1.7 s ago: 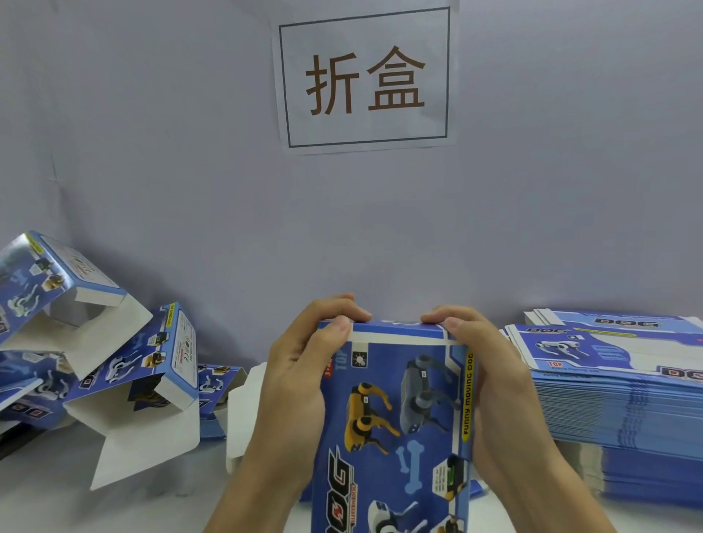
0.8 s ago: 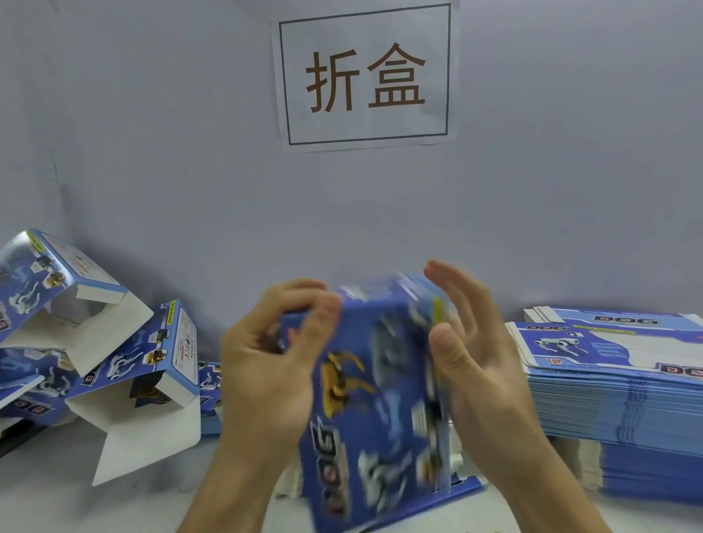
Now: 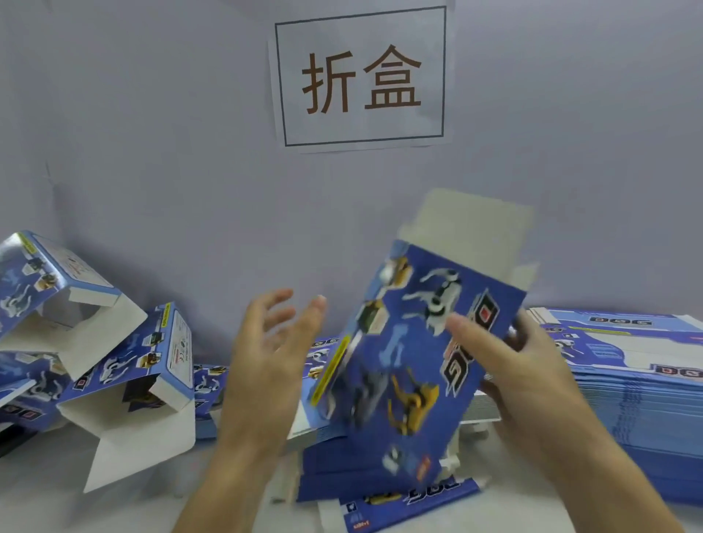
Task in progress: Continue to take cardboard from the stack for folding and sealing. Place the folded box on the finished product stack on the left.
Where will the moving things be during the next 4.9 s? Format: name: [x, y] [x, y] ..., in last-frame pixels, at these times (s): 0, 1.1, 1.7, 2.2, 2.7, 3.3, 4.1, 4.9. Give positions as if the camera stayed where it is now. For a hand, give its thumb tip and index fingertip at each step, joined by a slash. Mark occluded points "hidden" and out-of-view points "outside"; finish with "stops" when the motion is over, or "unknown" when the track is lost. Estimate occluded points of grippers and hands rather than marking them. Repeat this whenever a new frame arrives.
blue robot dog toy box: [423, 357] [381, 439] [378, 431] [97, 222] hidden hidden hidden hidden
blue robot dog toy box: [316, 374] [316, 374] [316, 374] [316, 374] [358, 366] [403, 297] [398, 313] [291, 341]
left hand: [319, 299]/[302, 283] [303, 318]/[323, 325] [348, 335]/[348, 308] [202, 312]/[205, 334] [349, 387]/[336, 398] [360, 355]/[319, 326] [355, 362]/[310, 260] [248, 284]/[256, 288]
right hand: [441, 324]/[452, 294] [448, 320]/[418, 338] [428, 344]/[412, 313] [515, 315]/[463, 309] [399, 386]/[390, 406] [445, 336]/[435, 320] [427, 366]/[412, 318] [371, 398]/[388, 300]

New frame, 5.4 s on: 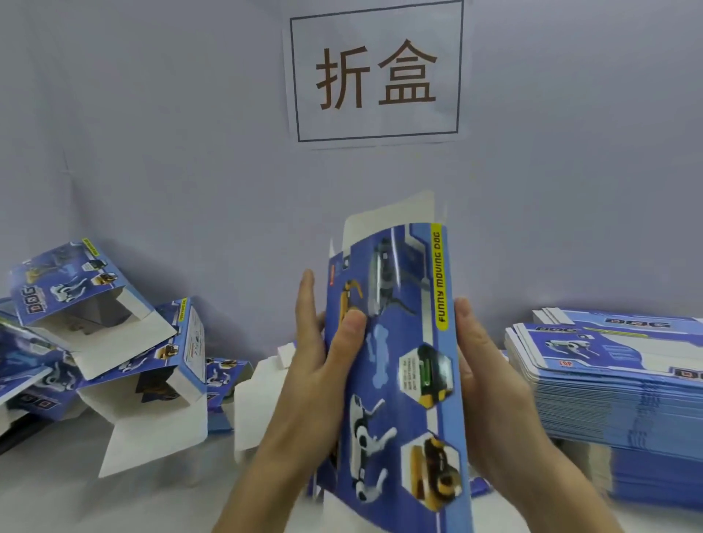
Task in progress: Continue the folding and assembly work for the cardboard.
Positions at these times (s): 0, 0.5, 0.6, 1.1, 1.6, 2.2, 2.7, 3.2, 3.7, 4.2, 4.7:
blue robot dog toy box: [395, 368] [402, 410] [394, 410] [401, 434] [398, 419] [394, 416] [390, 416] [400, 424] [396, 420] [380, 409] [361, 285]
left hand: [366, 304]/[319, 256] [359, 295]/[316, 261] [362, 298]/[322, 258] [342, 321]/[350, 278] [349, 321]/[350, 304] [336, 308]/[357, 297] [337, 292]/[360, 300] [334, 288]/[360, 289] [385, 322]/[380, 303] [365, 311]/[364, 308] [263, 297]/[269, 315]
right hand: [416, 304]/[368, 318] [418, 345]/[470, 255] [396, 350]/[445, 258] [453, 329]/[436, 303] [412, 325]/[423, 319] [454, 322]/[431, 300] [448, 312]/[431, 307] [444, 303]/[428, 310] [455, 328]/[443, 323] [436, 313]/[426, 309] [431, 294]/[401, 299]

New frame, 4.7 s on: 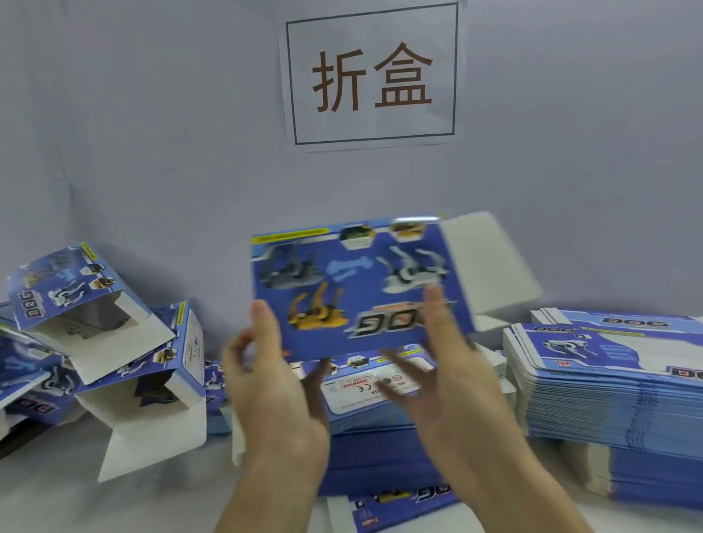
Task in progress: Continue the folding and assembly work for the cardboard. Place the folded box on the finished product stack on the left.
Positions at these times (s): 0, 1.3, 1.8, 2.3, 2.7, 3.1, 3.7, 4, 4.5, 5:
blue robot dog toy box: [357, 288] [401, 450] [396, 423] [392, 431] [406, 428] [106, 233] hidden hidden hidden hidden
blue robot dog toy box: [368, 379] [368, 379] [368, 379] [368, 379] [368, 379] [368, 379] [378, 362] [451, 317] [388, 307] [411, 312]
left hand: [260, 300]/[266, 319] [339, 329]/[343, 297] [362, 333]/[356, 307] [361, 341]/[355, 309] [398, 426]/[370, 327] [219, 289]/[238, 308] [386, 379]/[369, 391] [394, 350]/[366, 306] [361, 345]/[380, 333] [358, 359]/[399, 279]
right hand: [425, 297]/[398, 301] [460, 336]/[446, 287] [447, 347]/[430, 316] [436, 352]/[426, 312] [499, 318]/[460, 300] [496, 326]/[465, 311] [397, 357]/[388, 398] [446, 340]/[442, 333] [356, 390]/[449, 285] [424, 372]/[415, 333]

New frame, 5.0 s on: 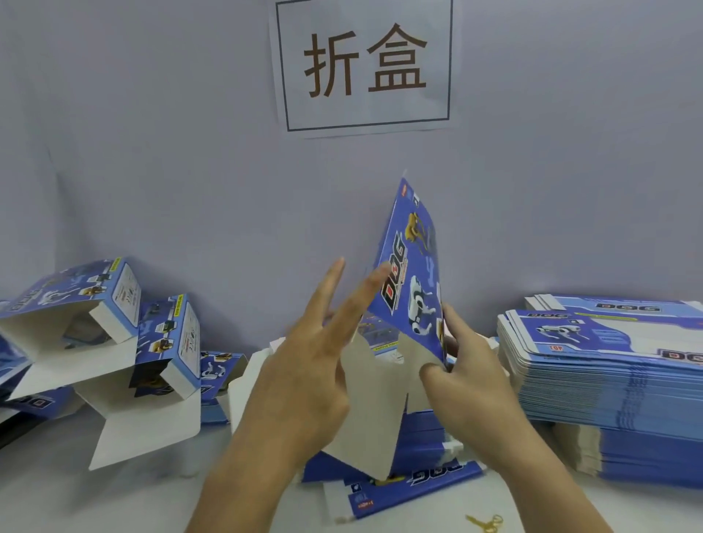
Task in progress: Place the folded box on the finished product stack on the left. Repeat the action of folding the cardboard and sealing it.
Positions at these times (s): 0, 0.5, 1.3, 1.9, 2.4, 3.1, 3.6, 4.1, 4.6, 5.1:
blue robot dog toy box: [404, 297] [341, 303] [377, 367] [381, 382] [388, 411] [385, 422] [368, 411] [373, 416] [376, 418] [384, 416]
left hand: [352, 345]/[391, 263] [321, 310]/[293, 284] [313, 278]/[331, 259] [370, 316]/[323, 252] [343, 304]/[357, 275] [300, 302]/[338, 303] [331, 305]/[337, 285] [331, 290]/[350, 294] [325, 295]/[347, 303] [347, 285]/[370, 295]
right hand: [418, 357]/[409, 318] [385, 374]/[380, 302] [436, 304]/[392, 315] [436, 327]/[444, 266] [415, 317]/[413, 275] [463, 295]/[412, 302] [431, 308]/[413, 286] [436, 282]/[412, 302] [435, 313]/[417, 312] [453, 313]/[432, 310]

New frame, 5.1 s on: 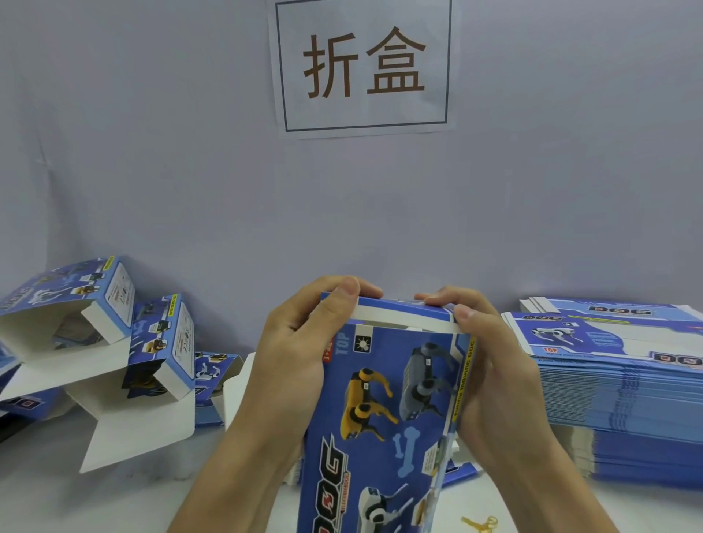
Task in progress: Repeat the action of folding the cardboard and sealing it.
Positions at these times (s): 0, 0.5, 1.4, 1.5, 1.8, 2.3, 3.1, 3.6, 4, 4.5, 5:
blue robot dog toy box: [384, 418] [382, 423] [387, 422] [382, 421] [389, 418] [384, 417] [456, 282] [391, 396] [396, 402] [398, 436] [396, 410]
left hand: [348, 286]/[370, 297] [348, 299]/[365, 304] [373, 329]/[383, 312] [362, 325]/[376, 309] [381, 336]/[382, 324] [412, 369]/[388, 286] [405, 344]/[367, 302] [379, 324]/[322, 251] [376, 304]/[352, 308] [341, 327]/[341, 268] [370, 325]/[359, 282]
right hand: [452, 315]/[432, 312] [438, 321]/[421, 318] [434, 327]/[418, 326] [419, 342]/[415, 327] [437, 328]/[419, 327] [446, 327]/[417, 332] [496, 288]/[527, 255] [426, 354]/[436, 266] [427, 316]/[417, 269] [448, 324]/[437, 265] [447, 323]/[432, 292]

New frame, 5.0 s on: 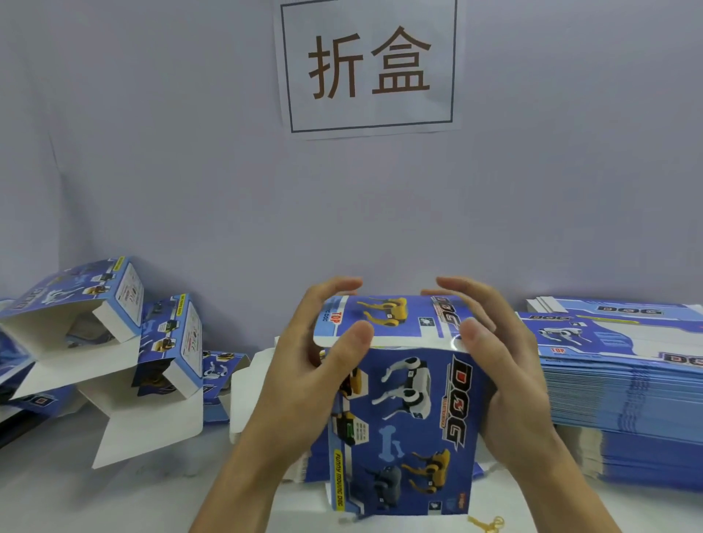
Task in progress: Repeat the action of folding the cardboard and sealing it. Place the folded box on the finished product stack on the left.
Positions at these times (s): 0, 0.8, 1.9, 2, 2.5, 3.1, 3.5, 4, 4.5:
blue robot dog toy box: [401, 409] [407, 411] [425, 445] [405, 424] hidden hidden hidden hidden hidden
blue robot dog toy box: [331, 350] [331, 350] [331, 350] [331, 350] [331, 350] [401, 335] [425, 301] [396, 270] [409, 288]
left hand: [375, 325]/[364, 282] [404, 333]/[391, 310] [394, 464]/[404, 396] [379, 413]/[382, 358] [342, 381]/[333, 359] [400, 360]/[367, 385] [347, 345]/[335, 325] [370, 342]/[382, 336] [349, 333]/[354, 261]
right hand: [452, 323]/[437, 292] [480, 325]/[441, 303] [548, 286]/[487, 279] [546, 299]/[503, 290] [426, 362]/[410, 362] [396, 338]/[378, 367] [442, 337]/[420, 314] [366, 365]/[438, 284] [425, 368]/[418, 308]

